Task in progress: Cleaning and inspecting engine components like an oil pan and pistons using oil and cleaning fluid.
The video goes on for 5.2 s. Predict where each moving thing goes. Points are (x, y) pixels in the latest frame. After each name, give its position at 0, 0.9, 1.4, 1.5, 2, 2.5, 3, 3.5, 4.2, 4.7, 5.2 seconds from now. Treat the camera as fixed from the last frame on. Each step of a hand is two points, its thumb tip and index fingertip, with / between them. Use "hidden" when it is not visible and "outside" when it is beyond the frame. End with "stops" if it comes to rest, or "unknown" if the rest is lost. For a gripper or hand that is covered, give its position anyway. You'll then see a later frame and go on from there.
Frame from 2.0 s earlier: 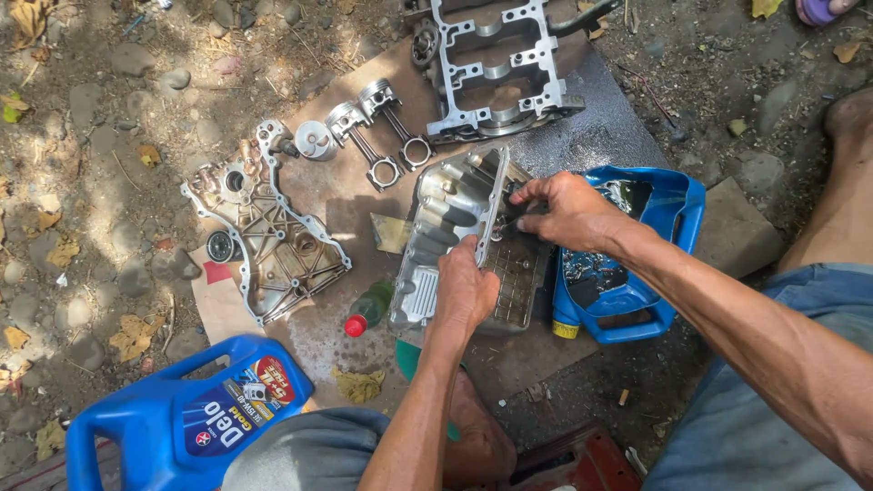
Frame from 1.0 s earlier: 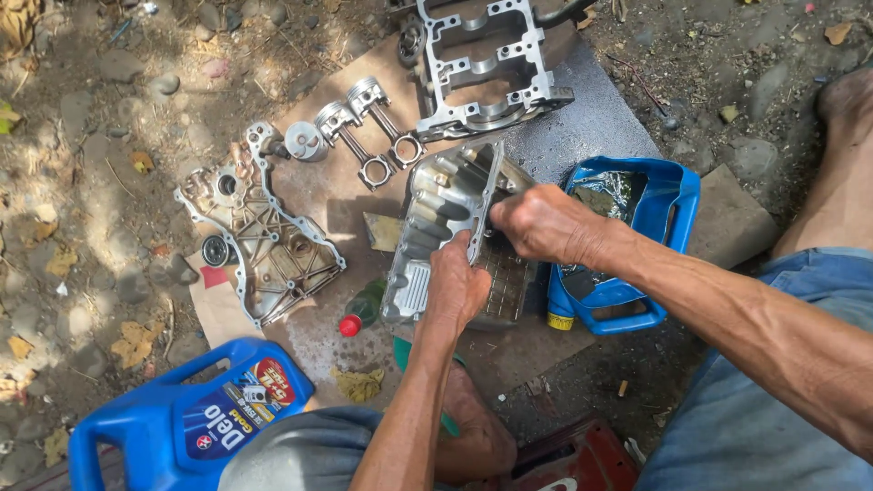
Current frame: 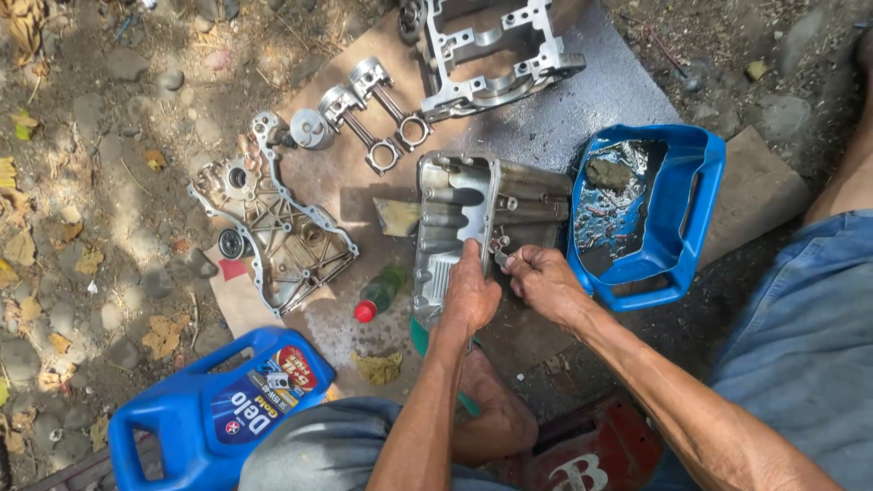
aluminum oil pan: (488, 235) (479, 230) (488, 231) (490, 231) (500, 227) (496, 226) (496, 228) (508, 229) (486, 224) (487, 221) (481, 248)
small metal scraper blade: (502, 259) (524, 244) (537, 235) (527, 247) (522, 260) (525, 259) (528, 256) (531, 250) (578, 198) hidden hidden
left hand: (487, 282)/(484, 257) (497, 282)/(493, 258) (498, 285)/(489, 247) (497, 283)/(488, 242) (488, 252)/(498, 229) (489, 247)/(487, 234) (493, 251)/(487, 244) (481, 256)/(487, 255) (491, 241)/(492, 229) (485, 231)/(485, 229) (537, 306)/(544, 278)
right hand: (512, 257)/(508, 279) (514, 252)/(517, 265) (543, 238)/(533, 237) (534, 256)/(530, 262) (524, 262)/(517, 264) (527, 271)/(520, 272) (532, 267)/(525, 271) (538, 261)/(532, 262) (580, 214)/(571, 215) (602, 173)/(610, 164) (637, 184)/(644, 166)

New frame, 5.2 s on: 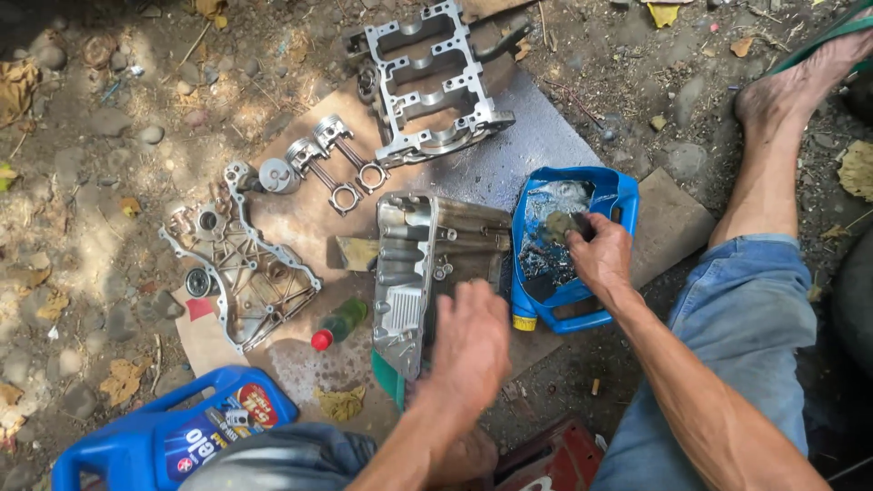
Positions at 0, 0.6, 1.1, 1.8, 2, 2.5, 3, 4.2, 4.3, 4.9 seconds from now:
cut-open blue jug basin: (574, 247) (574, 247) (574, 247) (574, 247) (574, 247) (574, 247) (574, 247) (597, 269) (598, 264) (624, 158)
dirty yellow sponge: (562, 226) (571, 260) (590, 272) hidden hidden hidden hidden hidden hidden hidden
small metal scraper blade: hidden (602, 254) (622, 262) (654, 273) (648, 273) (584, 267) hidden (545, 276) (536, 283) (489, 326)
dark sandpaper piece: (539, 286) (539, 286) (564, 286) (605, 285) (602, 287) (520, 275) (503, 288) (496, 253) (480, 252) (429, 263)
left hand: (488, 346)/(493, 321) (508, 299)/(519, 269) (594, 258)/(607, 261) (583, 205)/(595, 249) (577, 226)/(596, 263) (543, 271)/(540, 271) (519, 290)/(522, 274) (524, 244)/(536, 249) (515, 244)/(528, 246) (462, 290)/(476, 288)
right hand: (573, 235)/(579, 220) (583, 262)/(586, 258) (601, 290)/(607, 290) (620, 285)/(622, 277) (614, 281)/(616, 274) (560, 279)/(562, 272) (562, 280)/(567, 276) (642, 283)/(641, 309) (649, 283)/(631, 301) (657, 241)/(658, 223)

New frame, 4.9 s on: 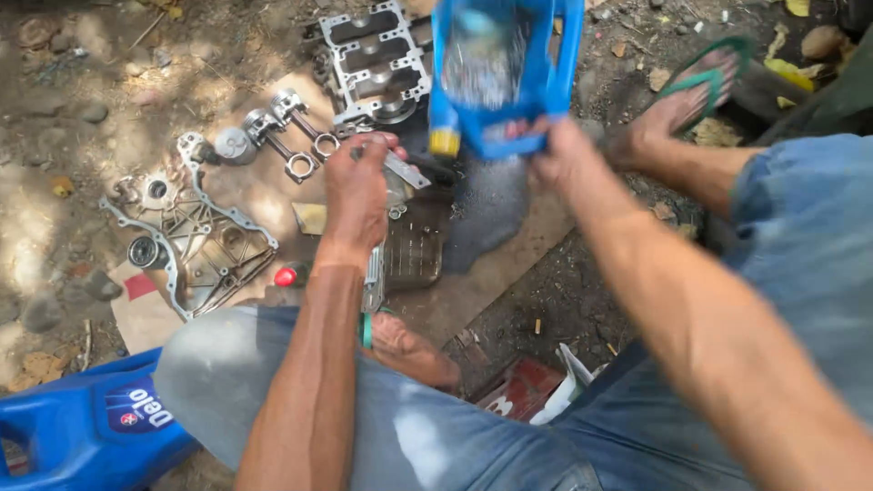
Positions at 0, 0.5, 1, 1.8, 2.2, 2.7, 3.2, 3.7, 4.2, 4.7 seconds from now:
cut-open blue jug basin: (502, 65) outside (670, 12) (653, 17) (603, 20) (513, 155) (499, 153) stops
blue Delo oil jug: (89, 423) (89, 423) (89, 423) (89, 423) (89, 423) (89, 423) (89, 423) (89, 423) (102, 401) (316, 271)
small metal scraper blade: (406, 170) (425, 159) (466, 165) (466, 175) (488, 156) hidden hidden hidden hidden hidden
dark sandpaper piece: (359, 151) (409, 172) (447, 187) (448, 199) (471, 183) (494, 156) (503, 116) stops
left hand: (382, 137)/(393, 136) (406, 134)/(417, 140) (456, 146)/(462, 148) (449, 160)/(457, 157) (472, 141)/(479, 140) (482, 110)/(481, 102) (369, 132)/(382, 116) (145, 344)/(136, 336) outside unknown
right hand: (533, 126)/(533, 114) outside (639, 62)/(636, 12) (613, 93)/(601, 39) (642, 61)/(664, 9) (537, 206)/(534, 205) (541, 181)/(551, 192) (350, 331)/(356, 319) (345, 345)/(345, 335) (522, 18)/outside

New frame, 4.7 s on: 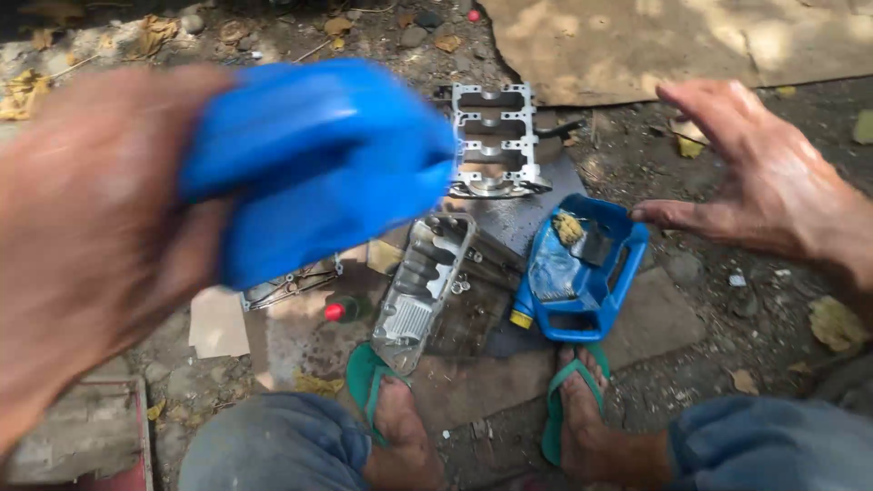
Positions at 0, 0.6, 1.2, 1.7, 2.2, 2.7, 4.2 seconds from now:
blue Delo oil jug: (382, 313) (780, 264) (767, 274) (753, 275) (771, 284) (787, 283) (766, 263)
right hand: (650, 215)/(653, 96) (861, 245)/(830, 216) (802, 240)/(789, 201) (763, 251)/(758, 209) (774, 253)/(768, 199) (781, 251)/(775, 195) (774, 241)/(764, 190)

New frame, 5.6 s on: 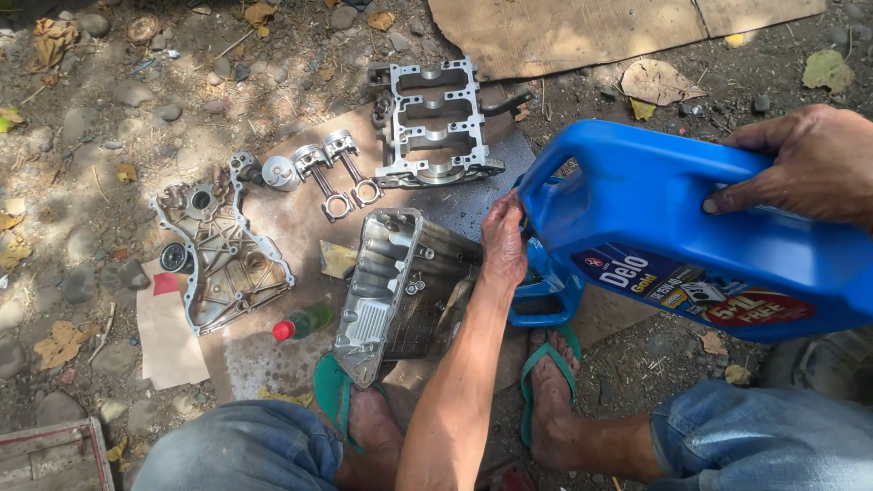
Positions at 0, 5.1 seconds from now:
blue Delo oil jug: (689, 232) (12, 264)
left hand: (521, 195)/(523, 188) outside

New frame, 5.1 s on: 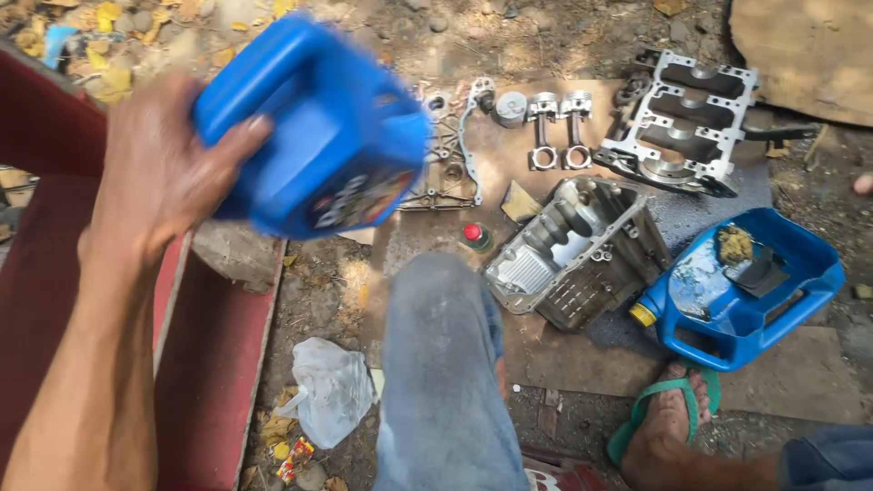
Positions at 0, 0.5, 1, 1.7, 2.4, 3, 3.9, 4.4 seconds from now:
aluminum oil pan: (580, 256) (580, 256) (580, 256) (580, 256) (580, 256) (580, 256) (580, 256) (596, 275)
cut-open blue jug basin: (743, 286) (743, 286) (743, 286) (743, 286) (743, 286) (783, 307) (801, 303) (801, 303)
blue Delo oil jug: (311, 130) (288, 246) (304, 252) stops
green bottle with red cap: (476, 237) (476, 237) (476, 237) (546, 254) (657, 280) (832, 361) (807, 371) (866, 360)
dirty yellow sponge: (734, 245) (734, 245) (734, 245) (734, 245) (734, 245) (734, 245) (786, 306) (795, 300)
left hand: (259, 129)/(198, 130) (259, 230)/(239, 216) (302, 161)/(309, 124) (506, 221)/(489, 174) (667, 251)/(649, 237) (727, 274)/(750, 233) (762, 311)/(786, 286) (633, 284)/(617, 264)

